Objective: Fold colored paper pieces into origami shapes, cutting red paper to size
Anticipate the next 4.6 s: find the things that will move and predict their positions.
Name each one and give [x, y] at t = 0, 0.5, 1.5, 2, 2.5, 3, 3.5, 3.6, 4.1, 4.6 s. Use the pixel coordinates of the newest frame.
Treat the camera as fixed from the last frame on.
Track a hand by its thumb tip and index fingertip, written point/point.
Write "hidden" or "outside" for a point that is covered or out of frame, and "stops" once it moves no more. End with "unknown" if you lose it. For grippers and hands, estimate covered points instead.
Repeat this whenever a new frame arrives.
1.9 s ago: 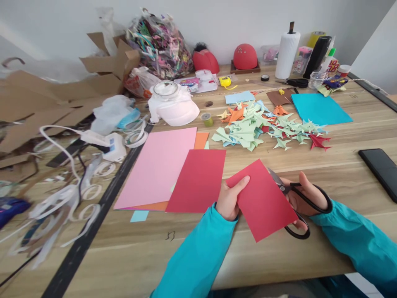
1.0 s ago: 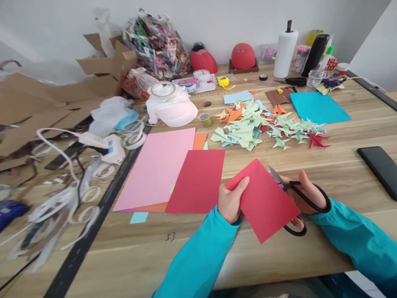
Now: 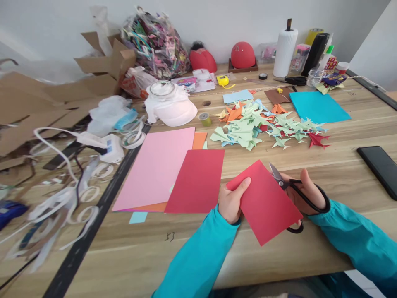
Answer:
black-handled scissors: [290, 186] [291, 186] [292, 185] [292, 185] [292, 185] [292, 183] [291, 182] [291, 179] [297, 174] [296, 164]
small red paper piece: [264, 201] [268, 206] [271, 208] [272, 207] [271, 208] [271, 206] [270, 209] [269, 205] [266, 203] [256, 195]
left hand: [252, 178]/[251, 178] [257, 181]/[256, 179] [255, 180]/[257, 186] [255, 180]/[257, 188] [254, 181]/[257, 188] [254, 180]/[255, 185] [255, 181]/[257, 184] [253, 180]/[255, 183] [253, 180]/[254, 182] [249, 177]/[247, 171]
right hand: [297, 167]/[264, 173] [297, 167]/[265, 173] [296, 166]/[265, 174] [298, 168]/[267, 170] [301, 169]/[266, 173] [301, 166]/[266, 169] [303, 163]/[267, 169] [306, 161]/[269, 168] [306, 159]/[274, 161] [290, 171]/[291, 157]

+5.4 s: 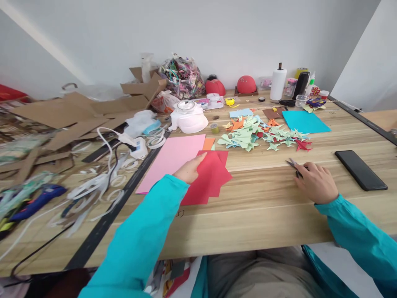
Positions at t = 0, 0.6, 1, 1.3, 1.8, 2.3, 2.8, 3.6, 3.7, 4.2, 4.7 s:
black-handled scissors: [297, 169] [309, 168] stops
small red paper piece: [207, 174] [229, 167] [257, 171] [260, 172] [255, 166] [257, 170] [257, 165] [257, 165] [257, 165] [259, 168] [259, 170]
left hand: [204, 172]/[208, 155] [228, 157]/[231, 136] [240, 168]/[246, 156] [241, 171]/[254, 164] [246, 171]/[251, 172] [248, 176]/[252, 176] [244, 169]/[244, 159] [244, 168]/[237, 156] [245, 170]/[242, 156] [266, 189]/[262, 172] [268, 191]/[262, 172]
right hand: [297, 176]/[296, 167] [272, 173]/[267, 164] [264, 167]/[264, 156] [265, 164]/[266, 157] [268, 162]/[268, 158] [273, 173]/[265, 174] [273, 166]/[272, 159] [273, 165]/[274, 159] stops

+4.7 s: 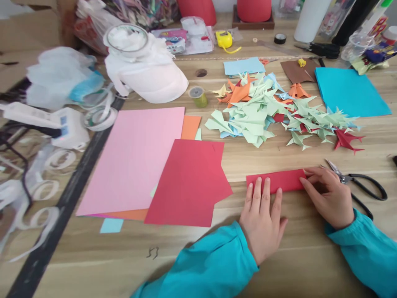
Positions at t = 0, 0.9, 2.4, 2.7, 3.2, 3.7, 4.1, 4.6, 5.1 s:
right hand: [302, 179]/[304, 171] [301, 180]/[300, 175] [302, 182]/[298, 178] [302, 182]/[298, 178] [302, 181]/[297, 178] [297, 186]/[296, 181] stops

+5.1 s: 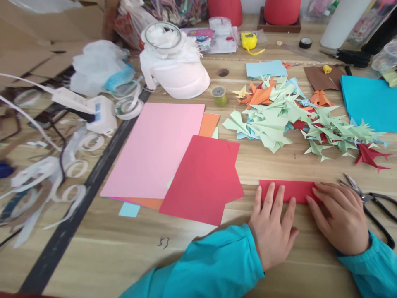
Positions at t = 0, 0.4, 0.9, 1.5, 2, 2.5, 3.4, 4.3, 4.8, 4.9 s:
left hand: [299, 231]/[296, 198] [299, 231]/[295, 198] [298, 231]/[296, 199] [298, 231]/[295, 198] [298, 231]/[295, 199] [300, 231]/[291, 196] [289, 232]/[279, 197] [309, 239]/[294, 195] stops
right hand: [309, 198]/[312, 194] [310, 199]/[311, 194] [309, 199]/[312, 193] [309, 199]/[311, 193] [309, 198]/[311, 193] [308, 200]/[310, 192] [304, 200]/[310, 194] [296, 215]/[296, 192] [318, 215]/[326, 196] [314, 216]/[327, 195]

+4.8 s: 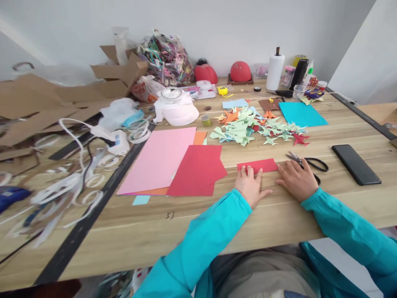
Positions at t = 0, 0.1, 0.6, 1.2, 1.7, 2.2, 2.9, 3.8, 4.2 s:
small red paper piece: [257, 166] [258, 166] [256, 165] [255, 167] [257, 171] [255, 161] [254, 158] stops
left hand: [272, 191]/[261, 169] [273, 191]/[261, 169] [271, 191]/[260, 169] [249, 191]/[242, 176] [244, 188]/[239, 176] [255, 166]/[253, 169] [254, 165]/[255, 162] [240, 157]/[242, 157] [245, 160]/[248, 155]
right hand: [277, 178]/[279, 165] [273, 177]/[277, 162] [263, 180]/[264, 172] [270, 173]/[269, 172] [264, 177]/[263, 171] [258, 165]/[257, 168] [262, 164]/[254, 165] [268, 157]/[261, 157] [267, 157]/[259, 157]

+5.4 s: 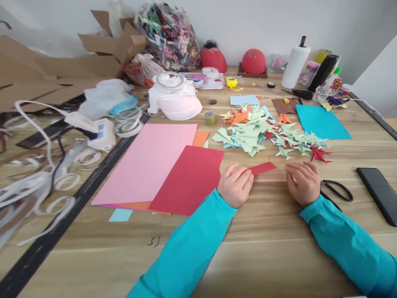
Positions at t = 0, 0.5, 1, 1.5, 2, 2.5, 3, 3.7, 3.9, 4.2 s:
small red paper piece: [259, 170] [254, 177] [264, 171] [265, 164] [258, 173] [259, 172] [270, 176] stops
left hand: [251, 176]/[255, 178] [266, 185]/[266, 182] [252, 176]/[254, 175] [254, 176]/[259, 170] [254, 180]/[260, 177] [261, 185]/[266, 181] [264, 181]/[265, 179] [274, 193]/[263, 188] [274, 192]/[263, 188] [271, 190]/[264, 185]
right hand: [288, 172]/[283, 170] [274, 187]/[265, 186] [283, 175]/[278, 173] [283, 175]/[278, 174] [279, 180]/[275, 180] [286, 171]/[278, 174] [278, 181]/[274, 184] [274, 184]/[270, 186] stops

